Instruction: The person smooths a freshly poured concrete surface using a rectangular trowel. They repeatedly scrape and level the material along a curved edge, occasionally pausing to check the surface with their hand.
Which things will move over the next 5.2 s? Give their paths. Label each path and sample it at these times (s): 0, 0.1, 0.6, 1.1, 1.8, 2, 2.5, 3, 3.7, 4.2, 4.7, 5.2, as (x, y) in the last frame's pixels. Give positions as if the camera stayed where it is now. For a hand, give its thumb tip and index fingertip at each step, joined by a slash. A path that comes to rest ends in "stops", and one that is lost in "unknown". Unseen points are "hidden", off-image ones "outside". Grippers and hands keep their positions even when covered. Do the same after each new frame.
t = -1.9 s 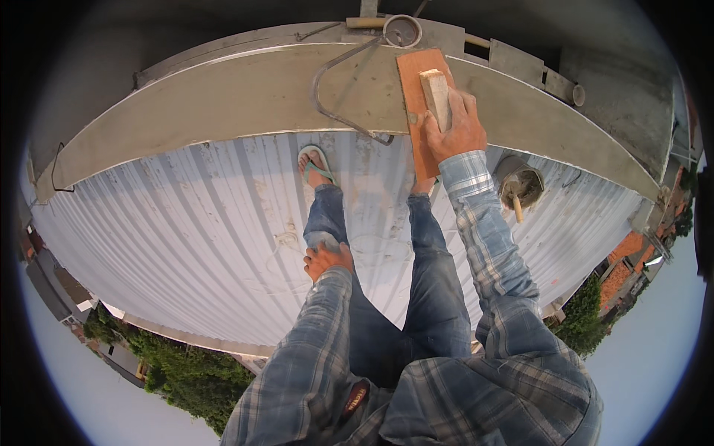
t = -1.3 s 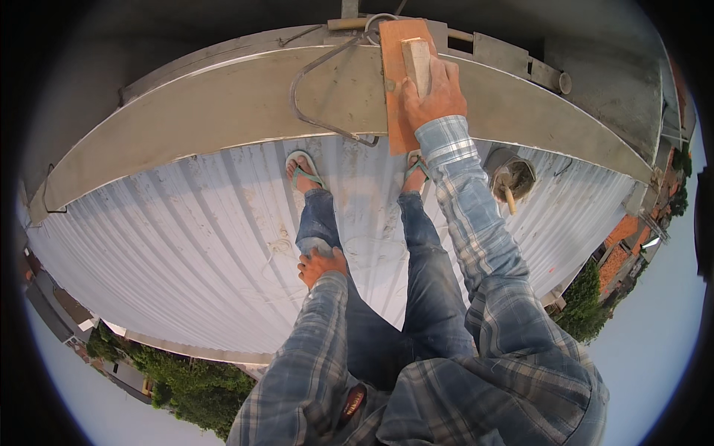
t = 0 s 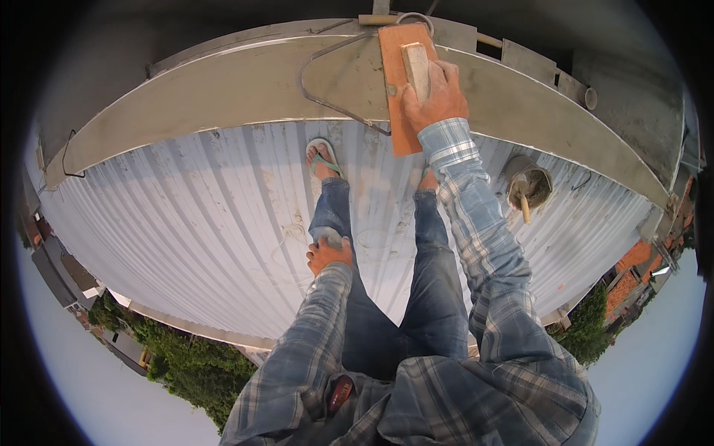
orange rectangular trowel with wooden handle: (408, 85) (448, 104) (483, 120) (474, 114) (453, 117) (443, 88) (433, 111) (477, 90) (455, 105) (417, 71) (431, 81) (448, 100)
left hand: (344, 238)/(321, 236) (331, 220)/(307, 217) (298, 71)/(292, 63) (274, 209)/(261, 202) (346, 250)/(321, 247) (348, 241)/(324, 238) (342, 240)/(320, 237) (343, 241)/(321, 239) (341, 242)/(317, 238) (345, 239)/(322, 234) (344, 242)/(321, 237) (346, 244)/(323, 241)
right hand: (413, 93)/(432, 73) (446, 108)/(465, 89) (483, 123)/(501, 111) (464, 112)/(483, 97) (454, 121)/(468, 101) (440, 93)/(458, 76) (435, 114)/(453, 95) (475, 90)/(492, 81) (454, 111)/(471, 95) (415, 94)/(439, 54) (433, 101)/(460, 58) (442, 114)/(468, 73)

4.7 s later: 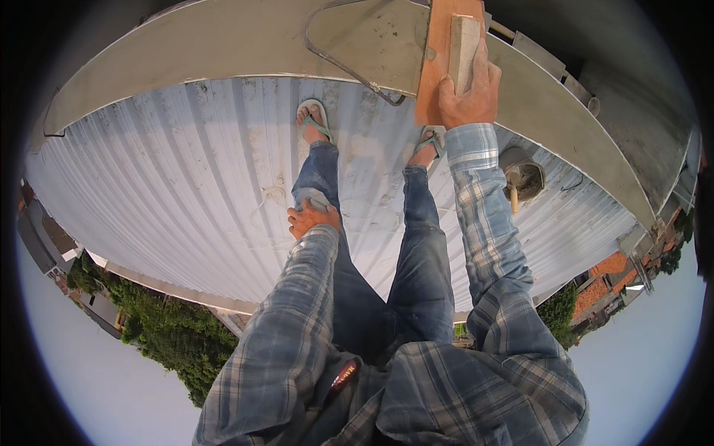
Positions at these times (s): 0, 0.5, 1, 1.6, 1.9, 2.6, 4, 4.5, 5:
orange rectangular trowel with wooden handle: (452, 58) (466, 81) (448, 55) (470, 78) (437, 40) (461, 37) (445, 61) (487, 93) (464, 76)
right hand: (450, 79)/(488, 41) (457, 93)/(493, 59) (442, 73)/(483, 40) (464, 97)/(504, 68) (435, 62)/(480, 29) (458, 60)/(501, 30) (442, 73)/(437, 39) (493, 99)/(497, 69) (470, 82)/(486, 54)

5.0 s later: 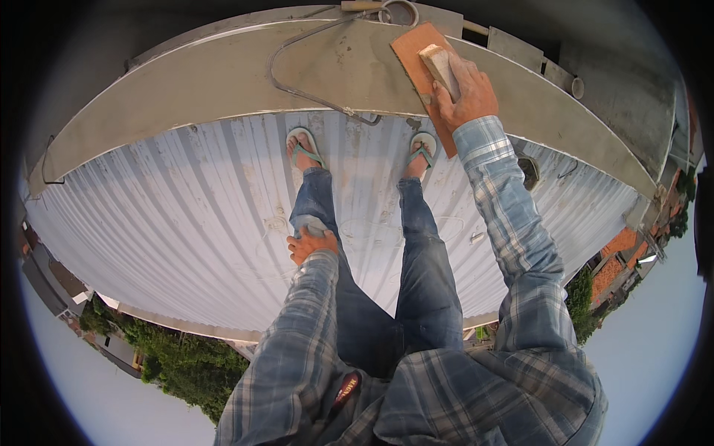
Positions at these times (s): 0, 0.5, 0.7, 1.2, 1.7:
orange rectangular trowel with wooden handle: (435, 85) (469, 98) (441, 92) (468, 104) (530, 200)
right hand: (442, 89)/(453, 58) (470, 104)/(478, 76) (445, 103)/(444, 73) (468, 111)/(470, 83) (537, 195)/(550, 184)

